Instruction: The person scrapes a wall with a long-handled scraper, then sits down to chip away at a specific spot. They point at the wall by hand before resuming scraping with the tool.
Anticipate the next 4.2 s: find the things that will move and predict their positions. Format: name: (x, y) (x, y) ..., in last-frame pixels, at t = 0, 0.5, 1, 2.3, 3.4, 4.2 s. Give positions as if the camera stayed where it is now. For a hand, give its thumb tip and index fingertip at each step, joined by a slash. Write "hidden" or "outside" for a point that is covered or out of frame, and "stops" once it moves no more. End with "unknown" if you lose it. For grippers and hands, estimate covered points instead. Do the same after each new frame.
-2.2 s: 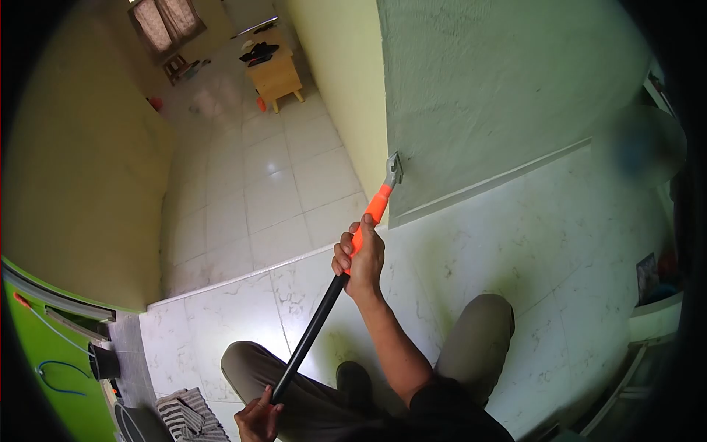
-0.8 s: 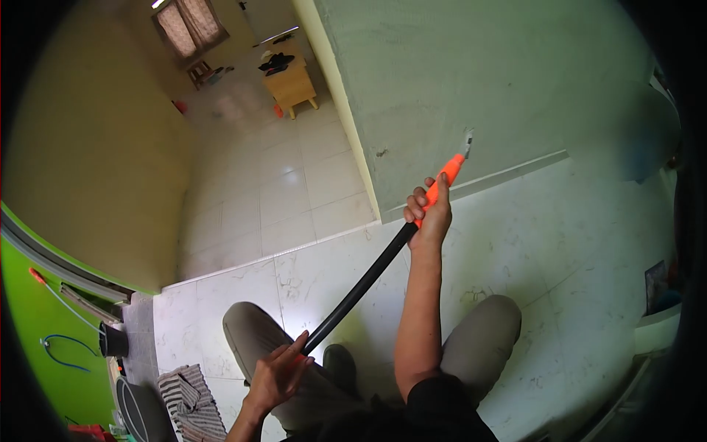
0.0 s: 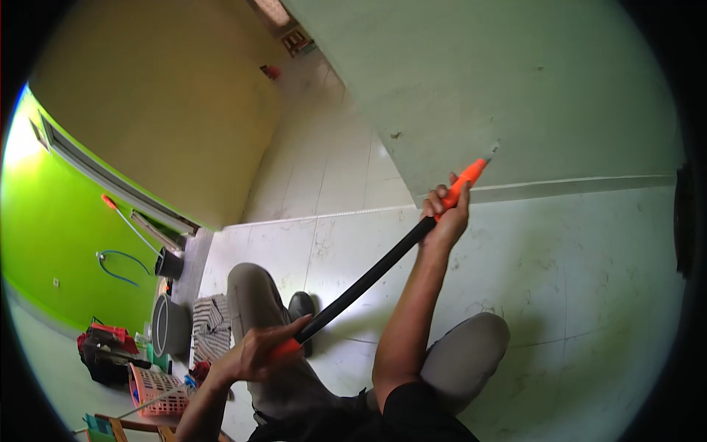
long-handled black and orange scraper: (403, 244) (383, 245) (351, 241) (305, 214) (318, 221) (324, 225)
left hand: (295, 354)/(303, 313) (285, 302)/(302, 272) (264, 274)/(284, 255) (242, 268)/(252, 256) (252, 283)/(261, 273) (265, 291)/(273, 283)
right hand: (473, 184)/(453, 174) (483, 196)/(466, 186) (459, 209)/(446, 197) (350, 175)/(342, 179) (355, 175)/(346, 184) (358, 173)/(351, 184)

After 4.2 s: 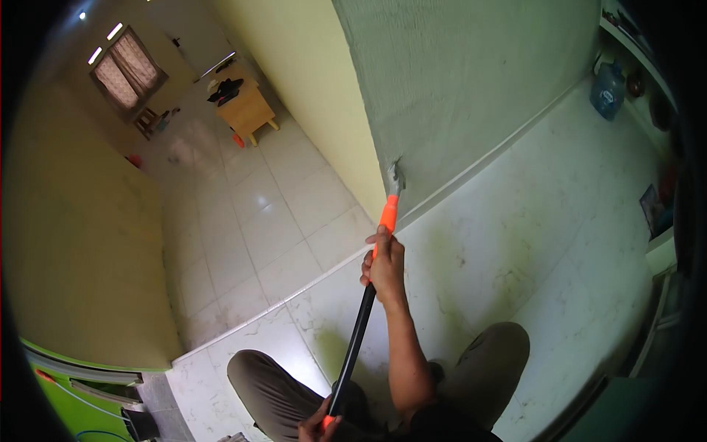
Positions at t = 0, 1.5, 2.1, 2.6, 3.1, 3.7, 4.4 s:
long-handled black and orange scraper: (366, 306) (349, 310) (375, 285) (384, 282) (377, 288) (351, 314) (376, 288)
left hand: (337, 419)/(334, 405) (314, 424)/(309, 405) (324, 403)/(325, 387) (336, 409)/(331, 390) (332, 407)/(329, 391) (315, 429)/(311, 411) (332, 412)/(333, 402)
right hand: (386, 223)/(371, 241) (372, 227)/(357, 244) (398, 204)/(383, 223) (402, 205)/(388, 226) (403, 209)/(388, 226) (376, 229)/(360, 250) (394, 208)/(383, 228)

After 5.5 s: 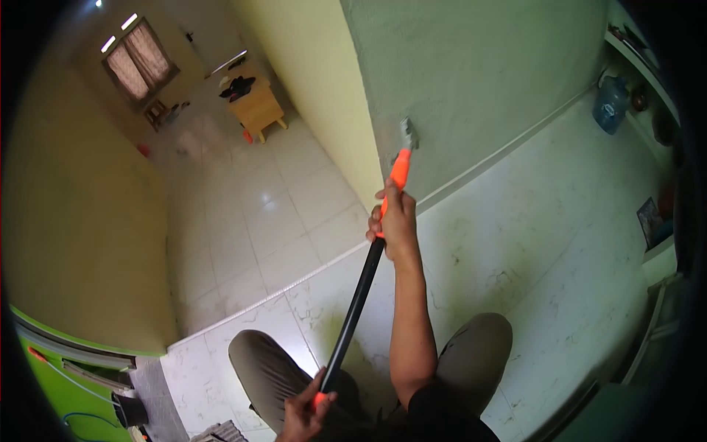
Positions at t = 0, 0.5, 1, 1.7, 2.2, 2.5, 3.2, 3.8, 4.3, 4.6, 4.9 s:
long-handled black and orange scraper: (370, 263) (349, 296) (352, 296) (361, 286) (369, 276) (434, 286) (455, 277) (458, 259) (460, 262) (460, 265) (458, 268)
left hand: (324, 398)/(320, 378) (323, 415)/(309, 392) (324, 414)/(313, 393) (324, 406)/(319, 388) (331, 396)/(320, 373) (358, 380)/(359, 363) (387, 212)/(400, 162) (385, 205)/(403, 163) (388, 210)/(399, 166) (390, 240)/(383, 240) (397, 291)/(383, 306)
right hand: (389, 180)/(378, 201) (370, 210)/(358, 229) (371, 212)/(359, 233) (378, 203)/(369, 221) (390, 195)/(379, 210) (480, 206)/(462, 213) (480, 205)/(464, 216) (477, 200)/(459, 212) stops

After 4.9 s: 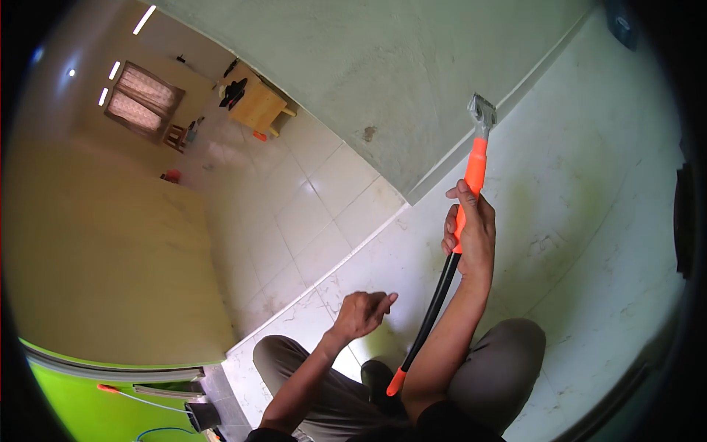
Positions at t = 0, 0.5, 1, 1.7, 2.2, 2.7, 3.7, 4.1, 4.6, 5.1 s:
long-handled black and orange scraper: (447, 275) (434, 283) (396, 302) (392, 311) (401, 322) (396, 333) (393, 333) (421, 305) (402, 295) (389, 294)
left hand: (393, 295)/(385, 309) (405, 337)/(413, 326) (383, 352)/(386, 338) (383, 358)/(388, 343) (396, 365)/(401, 348) (389, 376)/(393, 362) (384, 378)/(388, 364) (415, 353)/(415, 342) (393, 365)/(388, 334) (385, 367)/(387, 365)
right hand: (466, 180)/(450, 199) (452, 188)/(440, 204) (422, 217)/(414, 224) (414, 234)/(406, 236) (418, 248)/(407, 251) (422, 252)/(409, 258) (424, 253)/(412, 253) (450, 220)/(430, 224) (419, 206)/(405, 216) (397, 214)/(387, 231)

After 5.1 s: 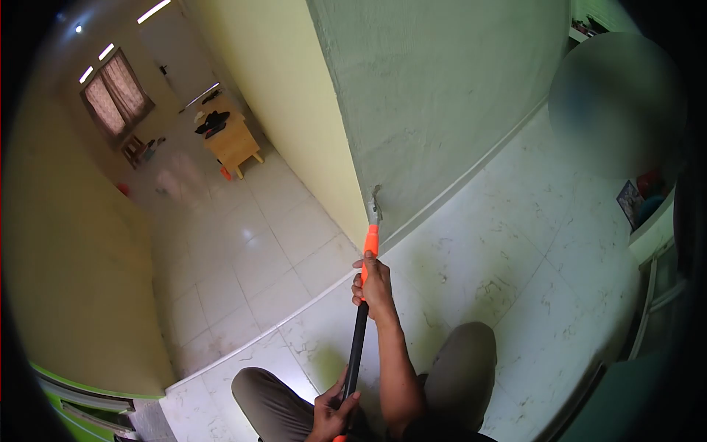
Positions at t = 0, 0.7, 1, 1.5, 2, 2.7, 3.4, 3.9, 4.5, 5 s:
left hand: (358, 392)/(359, 391) (357, 387)/(356, 381) (363, 386)/(360, 386) (364, 390)/(349, 367) (361, 389)/(348, 366) (365, 385)/(351, 363) (369, 387)/(356, 366) (368, 387)/(355, 367) (364, 384)/(352, 362) (361, 388)/(348, 367)

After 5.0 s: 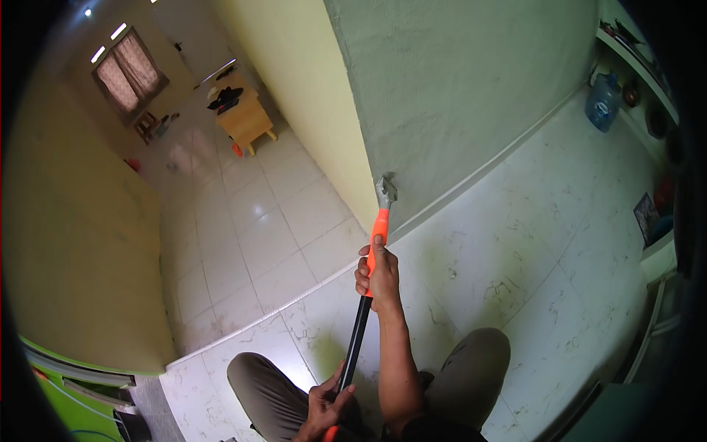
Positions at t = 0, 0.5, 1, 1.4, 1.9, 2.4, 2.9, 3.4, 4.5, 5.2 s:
long-handled black and orange scraper: (361, 316) (366, 316) (359, 307) (358, 315) (370, 302) (385, 282) (383, 296) stops
left hand: (354, 388)/(343, 364) (357, 390)/(348, 370) (346, 381)/(337, 355) (351, 389)/(340, 363) (359, 377)/(349, 352) (367, 361)/(354, 337) (373, 374)/(360, 349) (373, 375)/(359, 350) (366, 370)/(353, 343) (370, 377)/(356, 353)
right hand: (382, 234)/(364, 256) (381, 235)/(367, 259) (382, 219)/(367, 243) (377, 231)/(363, 255) (392, 218)/(376, 242) (408, 202)/(392, 225) (401, 209)/(385, 236) (398, 205)/(385, 235) (398, 201)/(384, 227) (397, 208)/(384, 236)

